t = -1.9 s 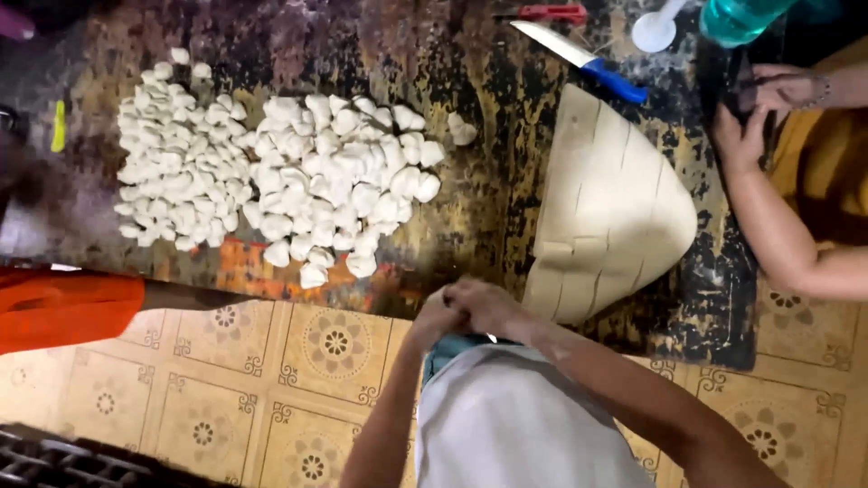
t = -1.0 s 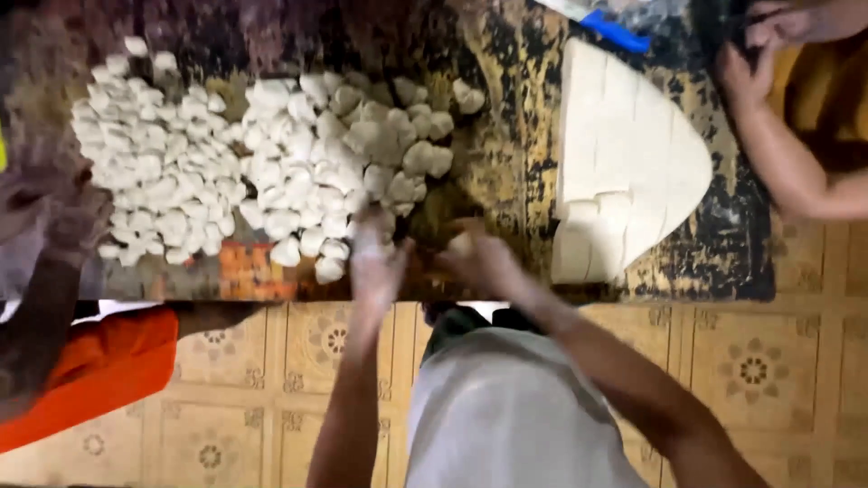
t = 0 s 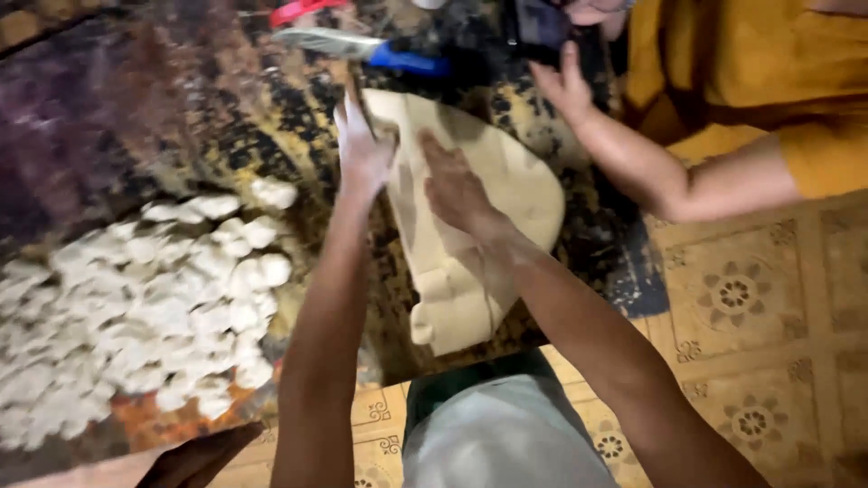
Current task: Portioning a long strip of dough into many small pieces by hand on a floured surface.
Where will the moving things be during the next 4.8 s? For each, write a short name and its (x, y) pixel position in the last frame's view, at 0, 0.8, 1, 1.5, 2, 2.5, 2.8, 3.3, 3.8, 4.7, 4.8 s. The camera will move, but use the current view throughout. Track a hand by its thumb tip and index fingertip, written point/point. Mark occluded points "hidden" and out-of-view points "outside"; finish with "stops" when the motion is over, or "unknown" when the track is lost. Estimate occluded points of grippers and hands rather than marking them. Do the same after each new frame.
long dough strip: (404, 190) (297, 398) (322, 357) (341, 326) (369, 378) (370, 375) (397, 362) (409, 361) (382, 401) (398, 375) (405, 371)
left hand: (389, 136)/(356, 97) (289, 416)/(248, 409) (333, 401)/(291, 378) (323, 349)/(297, 340) (364, 402)/(336, 382) (314, 389)/(272, 367) (334, 414)/(324, 400) (324, 419)/(343, 419) (268, 424)/(234, 432) (295, 405)/(294, 414) (280, 422)/(252, 426)
right hand: (422, 180)/(422, 137) (346, 380)/(330, 354) (385, 337)/(399, 292) (397, 371)/(373, 351) (380, 380)/(370, 349) (330, 396)/(312, 366) (348, 423)/(324, 396) (347, 462)/(342, 435) (329, 484)/(320, 467) (358, 463)/(356, 445) (347, 458)/(338, 437)

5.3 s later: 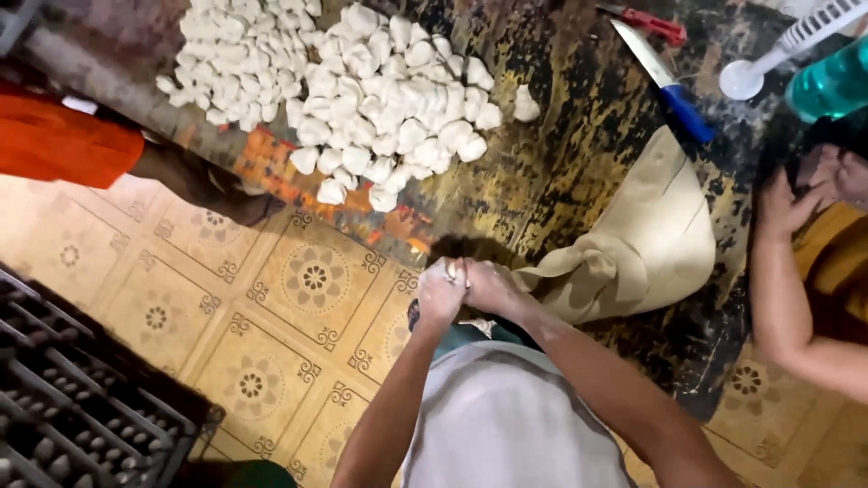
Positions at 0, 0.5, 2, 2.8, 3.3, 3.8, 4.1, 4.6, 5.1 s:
long dough strip: (549, 266) (556, 277) (559, 284) (577, 308) (574, 300) (577, 302) (551, 279) (550, 286) (543, 278)
left hand: (459, 260)/(457, 272) (455, 253)/(425, 221) (486, 285)/(487, 271) (466, 230)/(432, 210) (500, 289)/(499, 275) (494, 242)/(484, 255) (497, 253)/(469, 222) (529, 279)/(528, 265) (523, 244)/(513, 254)
right hand: (453, 291)/(463, 277) (455, 273)/(459, 249) (488, 296)/(494, 282) (447, 274)/(453, 245) (493, 298)/(496, 291) (491, 293)/(504, 286) (498, 275)/(500, 237) (525, 296)/(529, 277) (524, 282)/(536, 284)

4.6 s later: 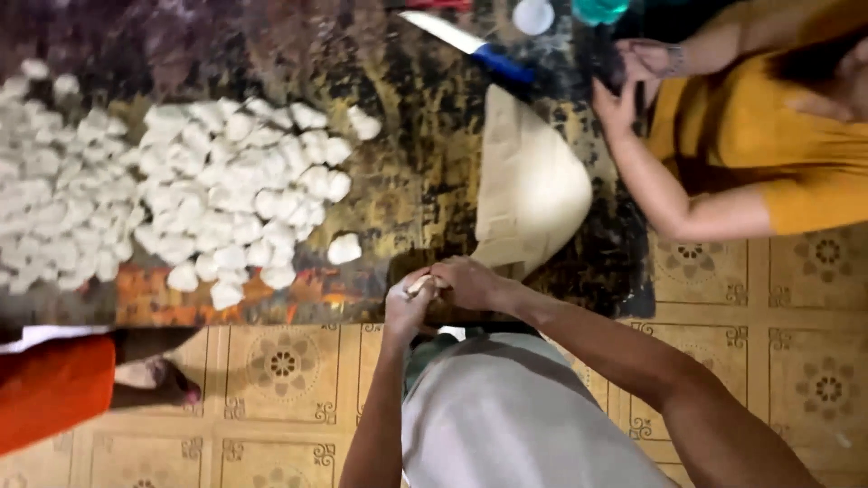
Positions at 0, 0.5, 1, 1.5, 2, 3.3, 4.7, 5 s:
long dough strip: (454, 275) (447, 270) (443, 265) (426, 280) (419, 287) (425, 297) hidden hidden
left hand: (433, 279)/(428, 266) (414, 248)/(411, 262) (421, 279)/(405, 253) (414, 276)/(409, 265) (399, 263)/(397, 279) (405, 275)/(405, 290) (320, 238)/(287, 233) (388, 315)/(384, 300)
right hand: (437, 297)/(432, 277) (429, 284)/(443, 279) (402, 295)/(393, 273) (417, 303)/(410, 271) (403, 293)/(418, 283) (418, 314)/(433, 308) (335, 416)/(336, 367) (392, 309)/(408, 274)

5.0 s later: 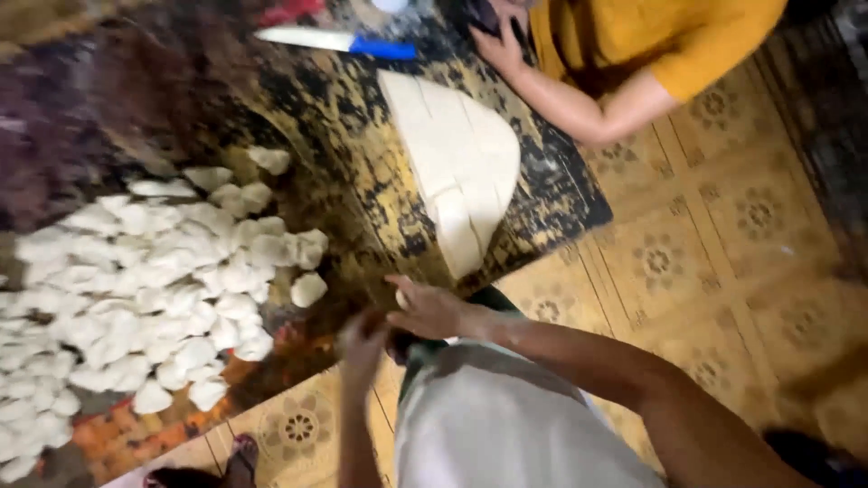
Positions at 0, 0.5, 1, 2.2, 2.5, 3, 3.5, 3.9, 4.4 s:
large scored dough slab: (461, 160) (465, 127) (470, 127) (469, 140) stops
long dough strip: hidden hidden (430, 109) (390, 263) (393, 263) (451, 215) (442, 185) (440, 220) (443, 208)
left hand: (381, 325)/(370, 313) (457, 229)/(448, 233) (421, 63)/(387, 32) (382, 309)/(345, 289) (368, 304)/(349, 277) (448, 272)/(416, 250) (353, 229)/(309, 225) (386, 322)/(368, 309) (380, 317)/(394, 330)
right hand: (384, 317)/(382, 277) (473, 161)/(465, 149) (453, 91)/(442, 57) (430, 263)/(440, 210) (438, 283)/(426, 262) (450, 161)/(427, 146) (380, 230)/(372, 197) (409, 300)/(391, 286) (412, 320)/(407, 320)

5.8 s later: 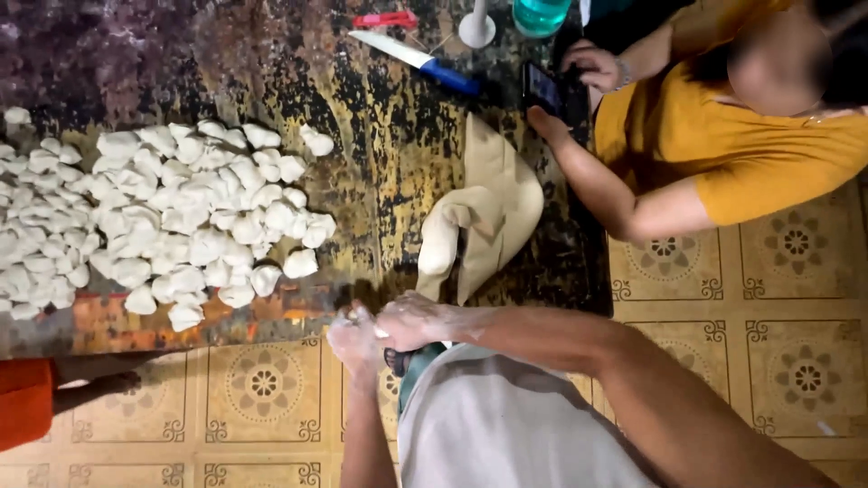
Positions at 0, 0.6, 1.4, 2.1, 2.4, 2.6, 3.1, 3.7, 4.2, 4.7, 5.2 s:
long dough strip: (438, 251) (445, 250) (447, 251) (443, 256) (442, 262) (447, 264) (457, 243) (442, 256) (446, 264) (445, 265) (445, 272)
small dough piece: hidden hidden hidden hidden hidden (368, 317) (334, 253) stops
small dough piece: hidden hidden hidden hidden hidden hidden hidden hidden (373, 311) (336, 276) (346, 161)
left hand: (355, 300)/(354, 311) (385, 311)/(382, 313) (394, 322)/(385, 301) (371, 289)/(371, 302) (337, 303)/(292, 287) (398, 319)/(381, 292) (391, 284)/(391, 289) (365, 292)/(325, 266) (380, 291)/(378, 298) (357, 269)/(342, 271) (384, 287)/(384, 292)
right hand: (381, 347)/(390, 340) (394, 338)/(387, 312) (385, 330)/(372, 313) (385, 326)/(391, 315) (358, 346)/(344, 321) (393, 336)/(376, 315) (398, 316)/(395, 281) (365, 306)/(352, 279) (391, 324)/(378, 286) (390, 333)/(377, 309) (394, 325)/(379, 285)

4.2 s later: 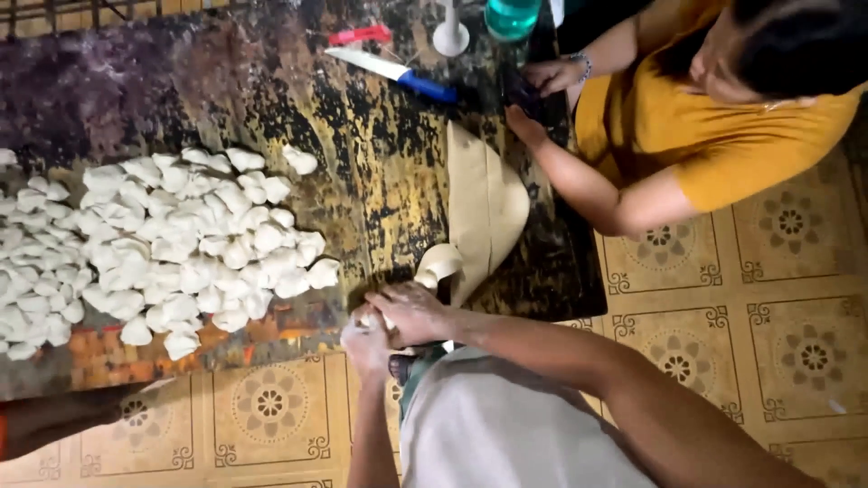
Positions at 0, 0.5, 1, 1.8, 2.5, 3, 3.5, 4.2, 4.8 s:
long dough strip: (434, 268) (432, 271) (434, 277) (399, 283) (386, 312) (386, 320) (397, 312) (393, 315) (385, 311)
small dough piece: (366, 321) (327, 289) (327, 175) stops
left hand: (370, 301)/(370, 307) (346, 281)/(331, 283) (375, 297)/(376, 301) (367, 294)/(318, 266) (377, 295)/(372, 296) (356, 275)/(356, 285) (394, 314)/(387, 302) (368, 296)/(374, 304) (396, 308)/(385, 302)
right hand: (383, 333)/(368, 296) (382, 342)/(368, 319) (386, 334)/(369, 295) (358, 313)/(344, 290) (378, 322)/(370, 287) (383, 334)/(390, 331) (396, 329)/(386, 306) (398, 332)/(408, 327) (389, 326)/(387, 307)

